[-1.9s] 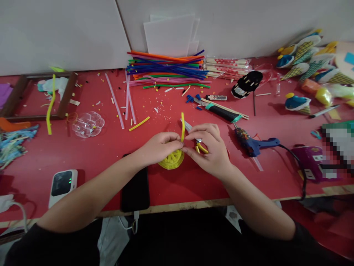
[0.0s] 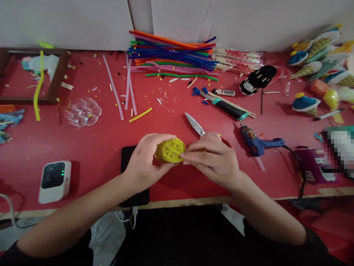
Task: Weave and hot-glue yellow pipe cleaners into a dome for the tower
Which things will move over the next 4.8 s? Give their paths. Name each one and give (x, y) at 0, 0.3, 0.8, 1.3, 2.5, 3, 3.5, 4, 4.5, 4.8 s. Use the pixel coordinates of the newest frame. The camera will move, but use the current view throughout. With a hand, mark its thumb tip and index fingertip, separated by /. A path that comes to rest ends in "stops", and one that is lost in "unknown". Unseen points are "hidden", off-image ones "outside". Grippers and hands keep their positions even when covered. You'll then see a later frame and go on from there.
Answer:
left hand: (178, 159)/(173, 139) (173, 158)/(175, 140) (171, 161)/(175, 141) (169, 157)/(174, 140) (174, 164)/(176, 137) (180, 166)/(177, 136) (178, 164)/(171, 140) (178, 165)/(175, 135) (172, 158)/(175, 131) (172, 159)/(174, 129)
right hand: (185, 159)/(180, 161) (183, 160)/(182, 162) (184, 158)/(182, 158) (182, 156)/(179, 152) (182, 158)/(178, 144) (181, 159)/(176, 150) (184, 156)/(183, 157) (184, 155)/(180, 152) (184, 155)/(180, 155) (183, 155)/(181, 156)

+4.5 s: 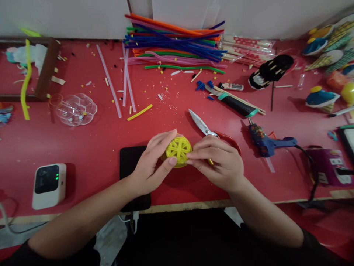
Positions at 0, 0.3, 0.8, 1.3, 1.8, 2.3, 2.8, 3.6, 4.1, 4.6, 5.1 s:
yellow pipe cleaner tower: (178, 151) (178, 150) (177, 149) (178, 149) (175, 150) (175, 155) (173, 156) stops
left hand: (174, 161)/(179, 131) (175, 162)/(177, 129) (172, 157)/(174, 137) (172, 157)/(175, 137) (181, 168)/(175, 141) (182, 171)/(180, 142) (182, 171)/(177, 141) (182, 170)/(178, 142) (183, 171)/(176, 139) (173, 167)/(179, 142) (182, 156)/(185, 157)
right hand: (188, 158)/(184, 159) (188, 158)/(185, 160) (190, 156)/(183, 158) (194, 153)/(186, 157) (195, 154)/(186, 160) (192, 165)/(183, 167) (187, 163)/(186, 162) (188, 163)/(184, 164) (188, 163)/(184, 164) (189, 160)/(187, 160) (194, 158)/(191, 158)

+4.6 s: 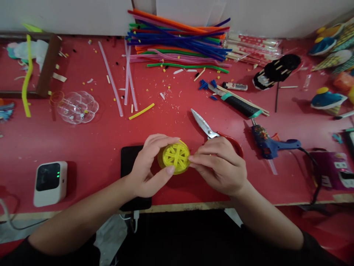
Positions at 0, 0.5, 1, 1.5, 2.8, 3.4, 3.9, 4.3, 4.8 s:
scissors with yellow and red handles: (214, 136) (214, 136) (214, 136) (214, 136) (246, 203) (243, 202) (239, 200) (233, 166) (212, 146)
short yellow pipe cleaner piece: hidden hidden hidden (195, 126) (193, 126) (195, 128) (197, 128) (181, 110) (202, 103)
left hand: (175, 168)/(181, 142) (184, 157)/(186, 158) (200, 156)/(188, 162) (196, 148)/(189, 155) (195, 149)/(185, 155) (195, 150)/(185, 155) (195, 151)/(186, 157) (183, 124)/(178, 134) (192, 117)/(188, 120)
right hand: (191, 161)/(189, 161) (195, 159)/(193, 159) (197, 152)/(198, 150) (216, 149)/(216, 145) (242, 218)/(252, 220) (234, 215)/(246, 211) (223, 209)/(238, 208) (225, 172)/(242, 177) (218, 161)/(217, 151)

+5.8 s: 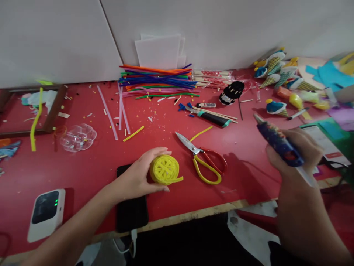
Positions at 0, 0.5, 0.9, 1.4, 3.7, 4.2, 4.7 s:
yellow pipe cleaner tower: (165, 169) (161, 163) (158, 161) (161, 159) (158, 170) (151, 165) (147, 157)
blue hot glue gun: (279, 143) (218, 158) (200, 162) (200, 167) hidden hidden hidden
left hand: (170, 192)/(167, 151) (167, 178)/(159, 148) (162, 175)/(159, 150) (162, 173)/(160, 147) (152, 179)/(149, 151) (140, 166)/(146, 140) (158, 172)/(140, 146)
right hand: (260, 146)/(261, 136) (207, 159)/(202, 151) (205, 171)/(196, 166) (209, 173)/(198, 167) unknown

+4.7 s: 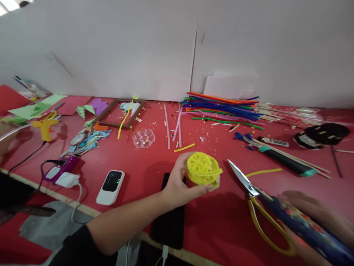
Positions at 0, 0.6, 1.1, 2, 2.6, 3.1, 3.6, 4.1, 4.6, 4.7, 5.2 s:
yellow pipe cleaner tower: (203, 170) (213, 177) (211, 173) (213, 178) (214, 178) (214, 177) (210, 173) (213, 179) (222, 187) (222, 187) (225, 191)
blue hot glue gun: hidden (285, 234) (283, 229) (285, 233) (290, 232) (296, 231) (267, 206) (247, 189) (245, 185) stops
left hand: (212, 190)/(197, 157) (214, 196)/(214, 164) (213, 191)/(212, 162) (213, 194)/(215, 165) (209, 192)/(214, 164) (208, 193)/(215, 165) (210, 190)/(207, 157) (214, 196)/(211, 162) (216, 203)/(223, 172) (216, 202)/(224, 172) (213, 203)/(230, 179)

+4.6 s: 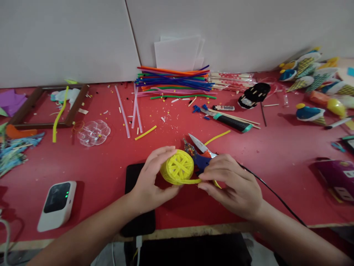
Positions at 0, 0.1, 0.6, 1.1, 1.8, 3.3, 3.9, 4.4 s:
yellow pipe cleaner tower: (178, 167) (178, 167) (181, 170) (184, 176) (184, 193) (187, 184) stops
left hand: (179, 182)/(177, 153) (178, 182)/(177, 153) (176, 183)/(183, 157) (177, 192)/(188, 162) (170, 210)/(195, 174) (181, 195)/(185, 177) (181, 195)/(184, 177) (186, 202)/(184, 165)
right hand: (199, 181)/(199, 180) (199, 182)/(199, 181) (205, 181)/(205, 185) (204, 182)/(202, 185) (202, 206)/(198, 187) (189, 196)/(188, 173) (190, 197)/(189, 173) (189, 199)/(188, 171)

